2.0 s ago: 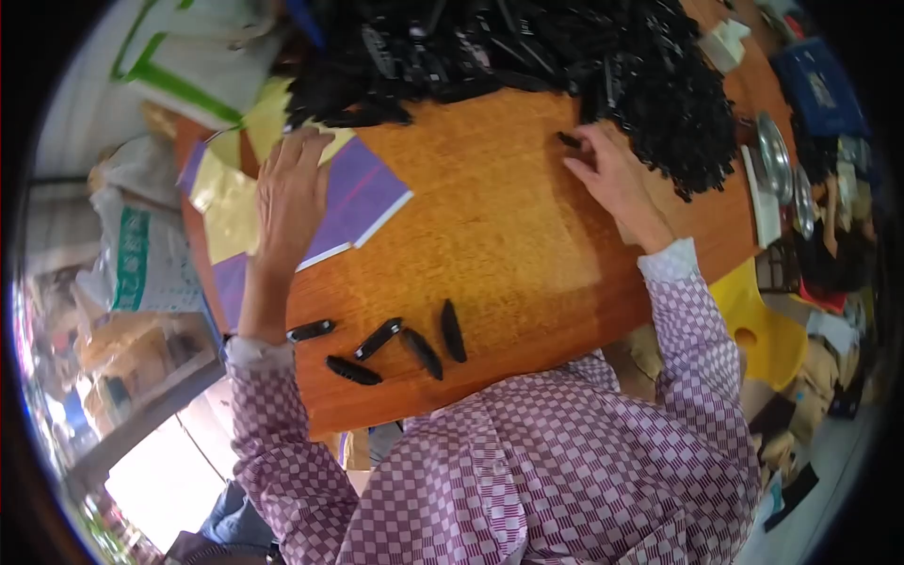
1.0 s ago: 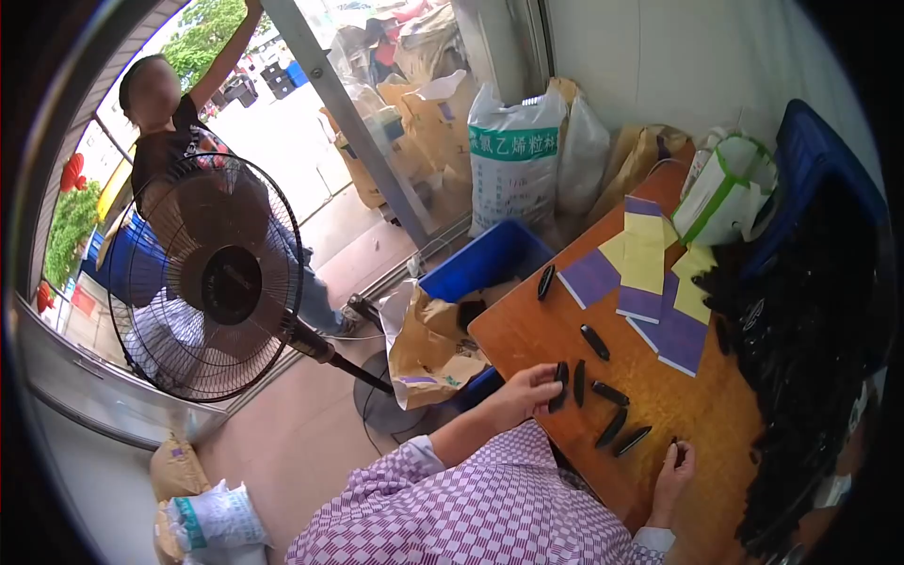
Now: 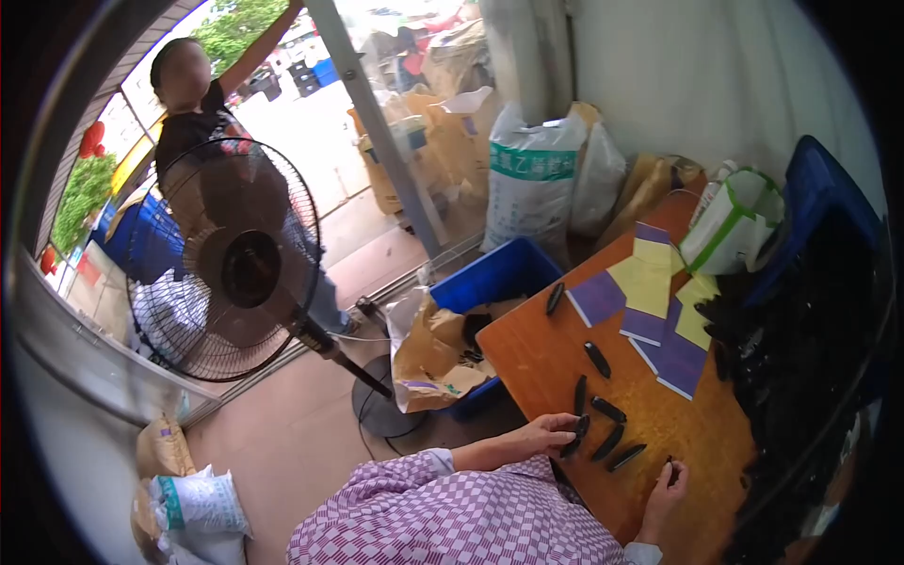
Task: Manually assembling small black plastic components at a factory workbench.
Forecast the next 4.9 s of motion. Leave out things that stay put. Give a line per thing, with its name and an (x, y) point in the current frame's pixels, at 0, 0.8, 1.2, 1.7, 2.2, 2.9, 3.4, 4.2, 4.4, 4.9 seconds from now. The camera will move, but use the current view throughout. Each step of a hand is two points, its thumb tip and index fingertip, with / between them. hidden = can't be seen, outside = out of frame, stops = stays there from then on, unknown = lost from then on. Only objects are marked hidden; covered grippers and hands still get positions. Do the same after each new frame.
black plastic casing: (575, 435) (580, 437) (582, 438) (584, 439) (583, 438) (619, 447) (631, 489) (631, 497) (633, 499) (696, 380)
small black plastic clip: (671, 465) (674, 465) (674, 466) (677, 466) (675, 464) (649, 458) (643, 498) hidden hidden hidden
left hand: (576, 438)/(587, 428) (582, 437)/(595, 426) (582, 437)/(595, 427) (583, 438)/(597, 428) (582, 435)/(596, 425) (612, 445)/(630, 431) (628, 486)/(644, 477) (611, 515)/(643, 487) (608, 516)/(648, 488) (703, 391)/(703, 387)
right hand: (669, 466)/(669, 466) (673, 464)/(677, 461) (673, 465)/(678, 460) (673, 465)/(678, 461) (672, 463)/(678, 459) (647, 465)/(649, 465) (643, 506)/(642, 504) (626, 506)/(643, 493) (627, 504)/(642, 489) (734, 491)/(744, 485)

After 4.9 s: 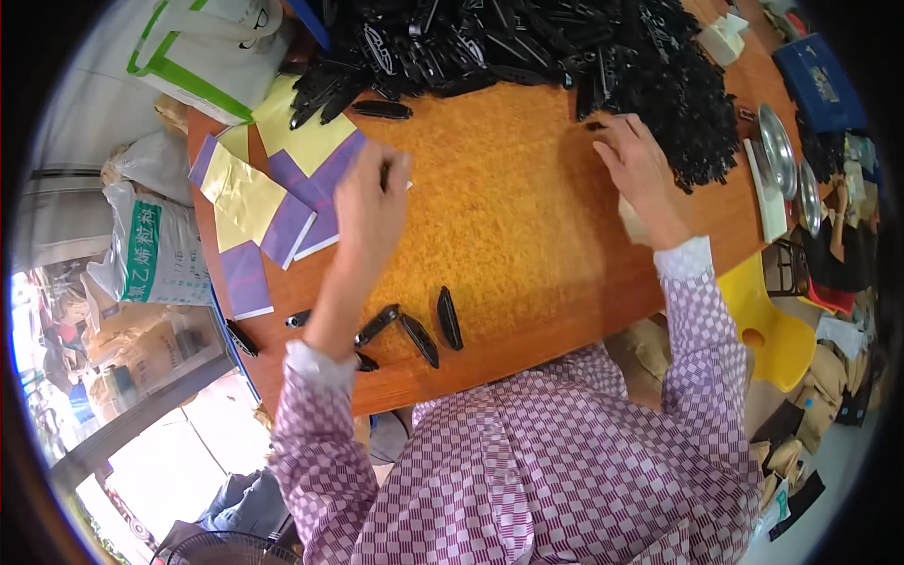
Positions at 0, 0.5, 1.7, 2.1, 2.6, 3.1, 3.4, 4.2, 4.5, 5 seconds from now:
black plastic casing: (376, 325) (376, 325) (376, 325) (376, 325) (376, 325) (376, 325) (376, 325) (376, 325) (376, 325) (288, 323)
black plastic casing: (418, 339) (418, 339) (418, 339) (418, 339) (418, 339) (418, 339) (418, 339) (418, 339) (447, 350) (328, 385)
black plastic casing: (449, 318) (449, 318) (449, 318) (449, 318) (449, 318) (449, 318) (449, 318) (449, 318) (457, 340) hidden
black plastic casing: (384, 175) (389, 142) (507, 382) (516, 381) hidden hidden hidden hidden hidden hidden
black plastic casing: (381, 109) (413, 122) (528, 339) (533, 346) (513, 321) (488, 332) (489, 331) (511, 350) (348, 307) hidden
small black plastic clip: (595, 126) (618, 163) (545, 341) (545, 349) hidden hidden hidden hidden hidden hidden
left hand: (407, 167)/(403, 163) (424, 142)/(416, 127) (519, 340)/(525, 297) (533, 347)/(526, 299) (532, 339)/(521, 307) (509, 337)/(480, 297) (513, 339)/(484, 299) (519, 352)/(499, 323) (354, 313)/(344, 305) (278, 342)/(274, 341)
right hand: (604, 147)/(606, 128) (620, 170)/(626, 163) (569, 336)/(557, 347) (562, 343)/(555, 354) (542, 330)/(544, 326) (501, 337)/(485, 309) (502, 330)/(487, 305) (535, 346)/(527, 294) (463, 350)/(413, 315) (355, 377)/(315, 360)

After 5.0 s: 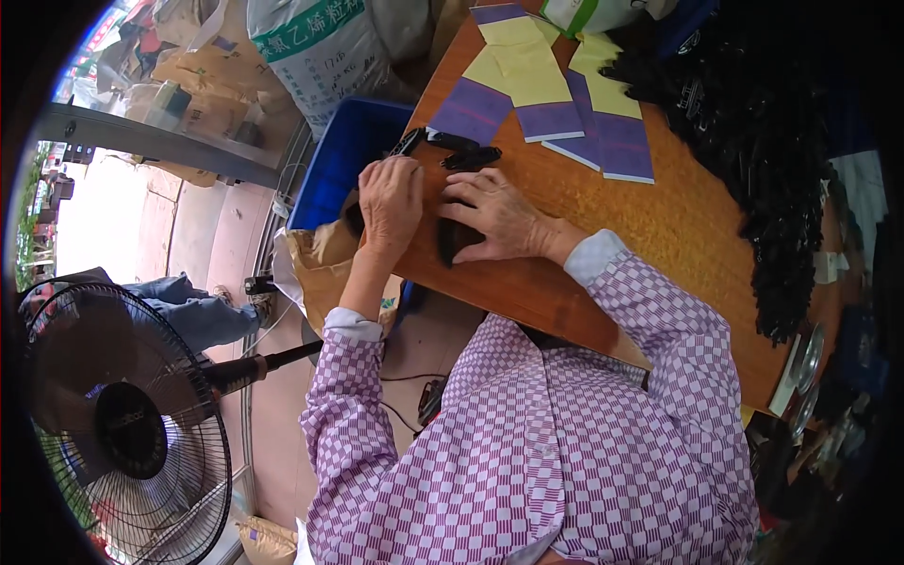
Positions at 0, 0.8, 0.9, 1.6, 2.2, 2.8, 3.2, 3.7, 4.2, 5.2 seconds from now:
black plastic casing: (446, 240) (425, 238) (425, 239) hidden hidden hidden hidden hidden hidden hidden
left hand: (420, 170)/(418, 166) (444, 167)/(441, 142) (441, 168)/(438, 145) (392, 166)/(386, 156) (412, 179)/(402, 170) (388, 173)/(377, 173) (341, 162)/(334, 163) (394, 174)/(382, 170) (392, 188)/(383, 182) (598, 74)/(595, 59)
right hand: (460, 257)/(444, 212) (443, 245)/(429, 211) (442, 245)/(429, 211) (429, 236)/(409, 202) (468, 169)/(458, 150) (419, 181)/(406, 175) (376, 160)/(373, 142) (387, 151)/(382, 148) (386, 176)/(375, 170) (687, 302)/(690, 294)

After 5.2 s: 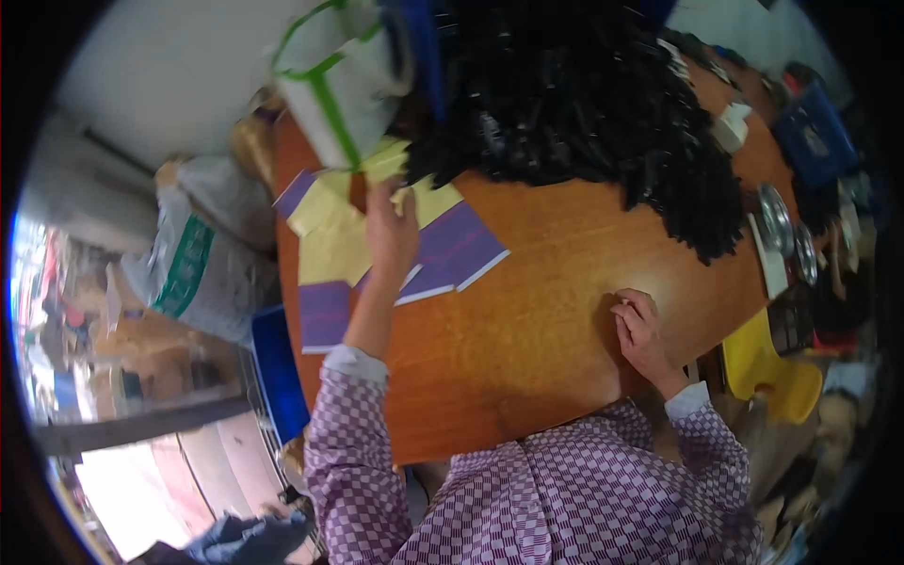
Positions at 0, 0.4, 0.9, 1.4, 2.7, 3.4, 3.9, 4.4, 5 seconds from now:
black plastic casing: hidden hidden hidden hidden (550, 233) (556, 344) (538, 326) (524, 338) (566, 354)
small black plastic clip: hidden hidden hidden hidden hidden hidden hidden (569, 270) (593, 333)
purple and yellow paper slip: (441, 222) (441, 222) (452, 218) (492, 223) (471, 241) stops
left hand: (408, 190)/(398, 176) (390, 130)/(389, 118) (391, 148)/(392, 133) (442, 171)/(428, 155) (540, 238)/(542, 230) (566, 354)/(556, 336) (542, 333)/(535, 306) (508, 341)/(515, 330) (559, 361)/(565, 336)
right hand: (624, 318)/(621, 311) (624, 326)/(624, 313) (620, 326)/(622, 315) (649, 298)/(655, 284) (677, 234)/(680, 223) (625, 204)/(626, 195) (579, 268)/(575, 257) (571, 278)/(567, 262) (597, 340)/(599, 337)

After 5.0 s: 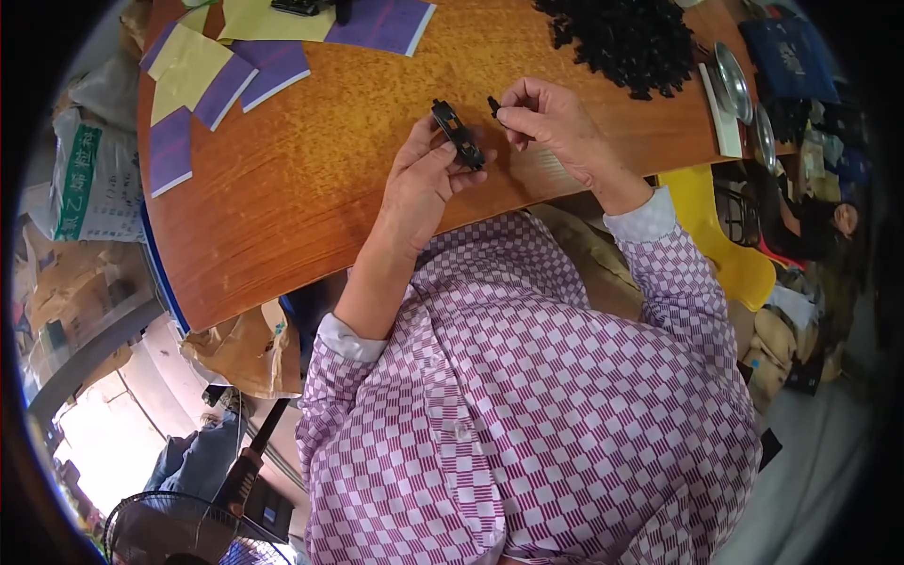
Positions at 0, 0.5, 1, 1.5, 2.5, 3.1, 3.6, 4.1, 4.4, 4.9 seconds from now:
black plastic casing: (458, 134) (486, 135) (484, 129) (480, 136) outside (383, 85) (406, 177) hidden hidden hidden
small black plastic clip: (494, 106) (505, 129) (494, 127) hidden hidden hidden hidden hidden hidden hidden
black plastic casing: hidden hidden hidden hidden hidden outside (396, 127) (398, 163) (396, 179) (414, 186)
left hand: (447, 141)/(456, 113) (475, 137)/(491, 118) (480, 139)/(480, 107) (501, 170)/(478, 116) outside outside (411, 118)/(409, 126) (420, 152)/(421, 158) (415, 172)/(423, 164) (410, 193)/(424, 169)
right hand: (501, 114)/(504, 113) (516, 132)/(512, 124) (503, 130)/(497, 128) (492, 148)/(481, 127) (570, 49)/(578, 41) (584, 65)/(588, 53) (582, 29)/(586, 22) (452, 86)/(462, 86) (438, 96)/(444, 92) (436, 105)/(440, 99)

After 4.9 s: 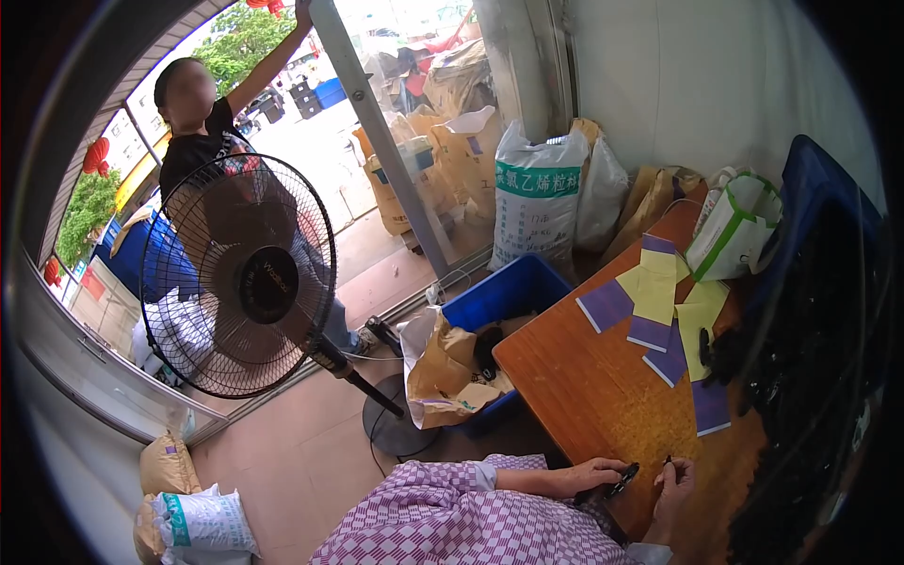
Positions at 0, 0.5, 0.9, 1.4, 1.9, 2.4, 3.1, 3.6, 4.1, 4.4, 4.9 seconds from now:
black plastic casing: hidden hidden hidden hidden hidden hidden (613, 489) (623, 504) (622, 503) (623, 502) (629, 508)
black plastic casing: (623, 479) (623, 482) (627, 482) (628, 480) (626, 479) (627, 485) (653, 477) (661, 502) (645, 515) (656, 506) (659, 510)
small black plastic clip: (668, 460) (666, 460) (666, 460) (669, 460) (663, 460) (662, 465) (671, 484) (670, 507) hidden hidden hidden
left hand: (621, 479)/(632, 480) (620, 486)/(633, 481) (622, 487)/(633, 480) (625, 479)/(634, 473) (623, 482)/(632, 476) (622, 489)/(632, 483) (649, 471)/(660, 470) (658, 493)/(668, 496) (645, 509)/(657, 508) (649, 507)/(666, 497) (639, 522)/(666, 494)
right hand: (668, 465)/(673, 465) (666, 466)/(672, 465) (666, 466)/(671, 464) (670, 464)/(673, 463) (662, 467)/(666, 464) (663, 470)/(667, 468) (669, 491)/(672, 492) (669, 515)/(674, 512) (655, 522)/(660, 516) (658, 513)/(679, 496) (651, 514)/(659, 500)

